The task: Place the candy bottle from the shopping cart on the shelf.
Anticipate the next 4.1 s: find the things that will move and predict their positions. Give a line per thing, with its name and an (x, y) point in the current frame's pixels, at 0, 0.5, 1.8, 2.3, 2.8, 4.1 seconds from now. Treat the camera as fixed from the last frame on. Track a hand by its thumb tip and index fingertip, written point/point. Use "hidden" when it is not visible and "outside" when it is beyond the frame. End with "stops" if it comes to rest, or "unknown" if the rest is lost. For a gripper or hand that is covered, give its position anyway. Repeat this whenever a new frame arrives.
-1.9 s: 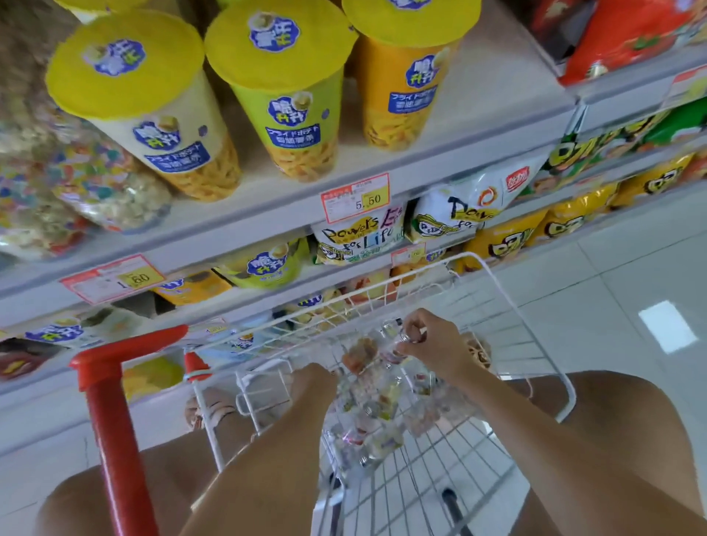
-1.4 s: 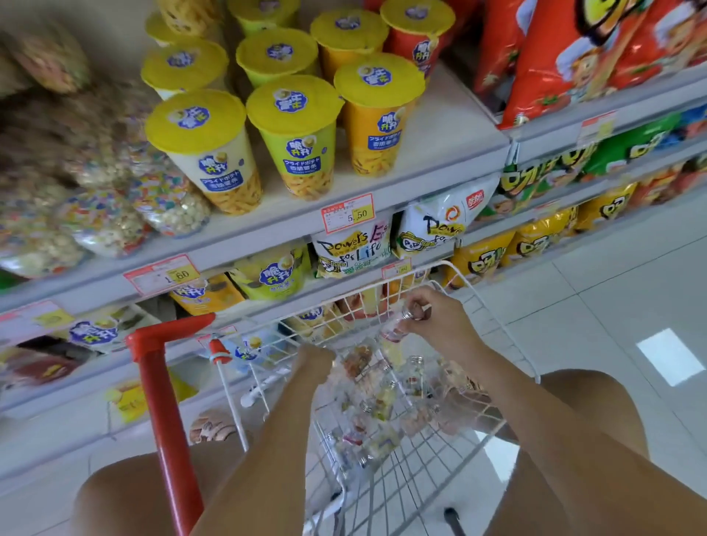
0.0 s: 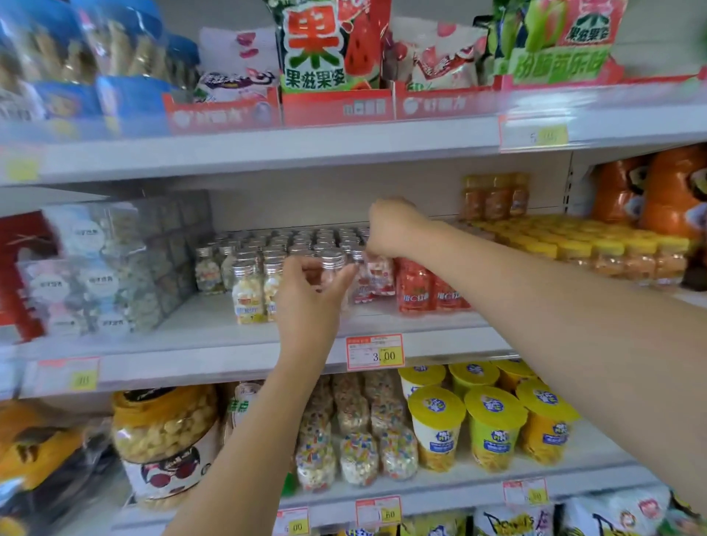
pink candy bottle with silver cap: (379, 271) (379, 243) (382, 276) (355, 272) stops
pink candy bottle with silver cap: (335, 276) (358, 269) (354, 292) (354, 292) (350, 290) (329, 285)
left hand: (352, 260)/(320, 261) (366, 266)/(349, 238) (351, 248)/(365, 247) (336, 232)/(337, 223) (324, 272)/(320, 258) (291, 303)/(238, 298)
right hand: (372, 245)/(384, 243) (377, 215)/(386, 210) (372, 266)/(380, 244) (348, 232)/(366, 232) (356, 280)/(341, 259) (312, 303)/(349, 295)

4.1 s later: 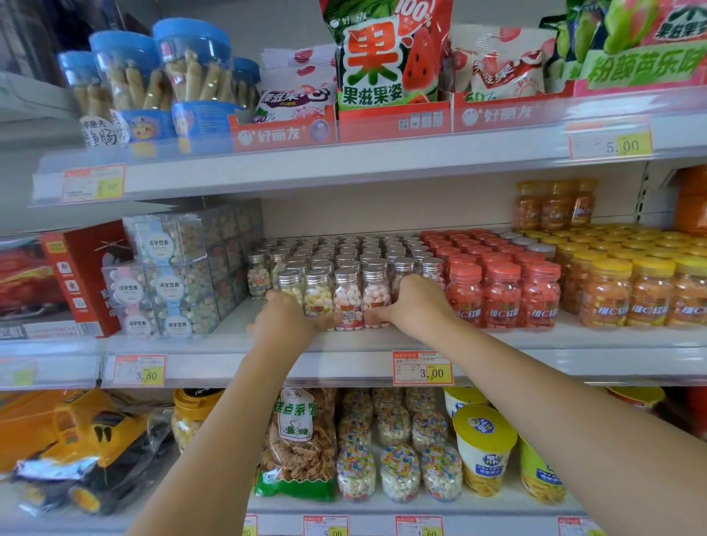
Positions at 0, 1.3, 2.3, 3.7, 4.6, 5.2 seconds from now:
pink candy bottle with silver cap: hidden hidden hidden outside (387, 254) (410, 278)
pink candy bottle with silver cap: hidden hidden outside outside (433, 290) (435, 298)
left hand: (338, 313)/(287, 305) outside outside outside (409, 271)/(403, 265) (421, 294)/(416, 257)
right hand: (358, 314)/(396, 308) outside outside outside (418, 289)/(424, 257) (447, 270)/(437, 275)

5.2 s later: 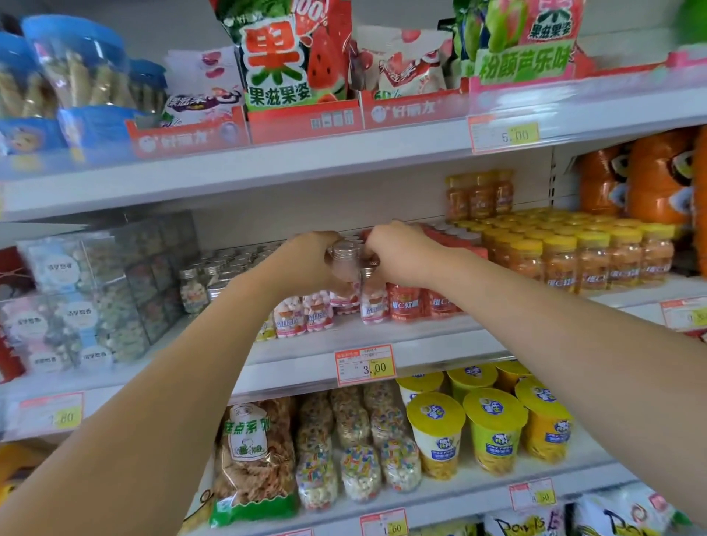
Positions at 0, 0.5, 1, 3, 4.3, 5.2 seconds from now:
pink candy bottle with silver cap: (345, 276) (344, 296) stops
pink candy bottle with silver cap: hidden hidden hidden outside outside (315, 305)
pastel candy bottle with silver cap: hidden hidden hidden hidden outside (299, 379)
left hand: (356, 291)/(350, 255) (355, 302)/(342, 259) (299, 298)/(298, 262) outside outside (259, 343)/(297, 321)
right hand: (382, 265)/(373, 271) (378, 296)/(361, 246) (372, 306)/(360, 251) outside outside (323, 280)/(327, 277)

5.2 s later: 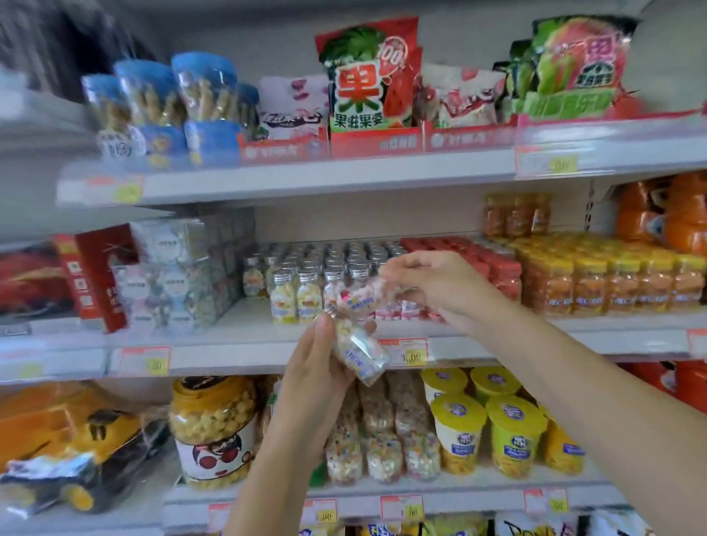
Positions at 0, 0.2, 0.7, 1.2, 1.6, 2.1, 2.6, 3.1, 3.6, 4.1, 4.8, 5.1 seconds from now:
pink candy bottle with silver cap: (365, 296) (350, 272) (345, 292) (334, 293) (336, 302) (335, 300) (334, 306) stops
pastel candy bottle with silver cap: (358, 348) (345, 326) (266, 317) (246, 303) (259, 303) (243, 293) (249, 298) (248, 286) stops
left hand: (331, 315)/(358, 303) (324, 293)/(350, 292) (254, 286)/(276, 292) (240, 275)/(251, 291) (255, 276)/(264, 288) (247, 266)/(242, 285) (242, 301)/(237, 313) (233, 315)/(236, 335) (232, 314)/(234, 335) (241, 320)/(246, 312) outside outside
right hand: (379, 273)/(381, 272) (356, 252)/(358, 264) (345, 293)/(327, 276) (334, 290)/(319, 270) (336, 299)/(321, 280) (315, 294)/(307, 275) (244, 293)/(234, 276) (245, 279)/(241, 263) (240, 274)/(245, 260) (240, 266)/(248, 270) outside outside

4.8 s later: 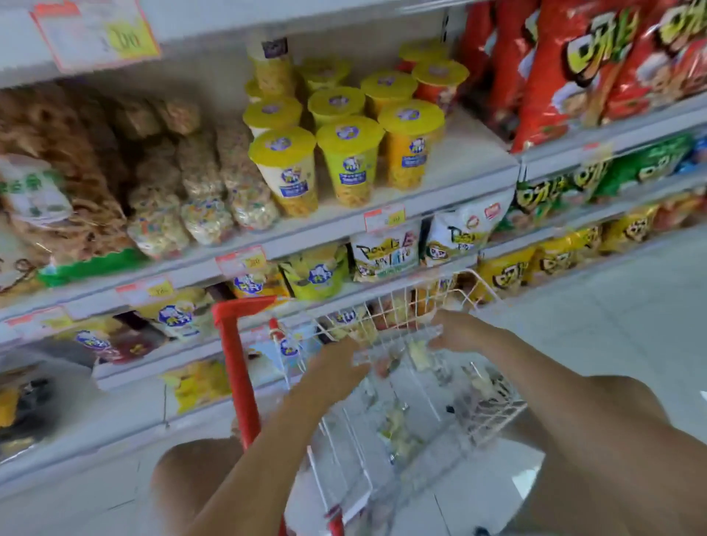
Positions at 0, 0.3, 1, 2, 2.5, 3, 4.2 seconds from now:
pastel candy bottle with silver cap: hidden hidden (364, 367) outside outside outside outside
pale candy bottle with silver cap: (441, 369) (441, 369) (441, 366) outside outside outside outside
left hand: (367, 359)/(360, 346) (372, 397)/(361, 402) (376, 379)/(371, 387) outside outside outside outside
right hand: (428, 340)/(432, 326) (468, 359)/(465, 342) (448, 371)/(445, 356) outside outside outside outside

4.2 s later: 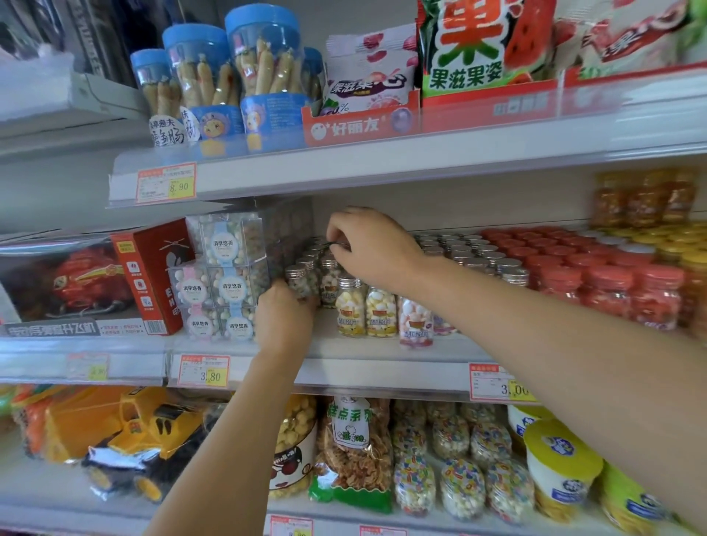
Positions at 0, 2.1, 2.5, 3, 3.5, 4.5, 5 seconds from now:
pastel candy bottle with silver cap: (299, 285) hidden hidden hidden (330, 333) hidden hidden
orange candy bottle with white cap: hidden outside outside outside (380, 370) (298, 306) (311, 300)
yellow candy bottle with silver cap: hidden outside outside outside (565, 412) (344, 305) (352, 315)
left hand: (309, 295)/(293, 295) outside outside outside (417, 412)/(408, 422) (321, 325)/(310, 333) (315, 310)/(324, 317)
right hand: (334, 239)/(330, 238) outside outside outside (576, 419)/(573, 384) (328, 300)/(331, 270) (335, 309)/(347, 283)

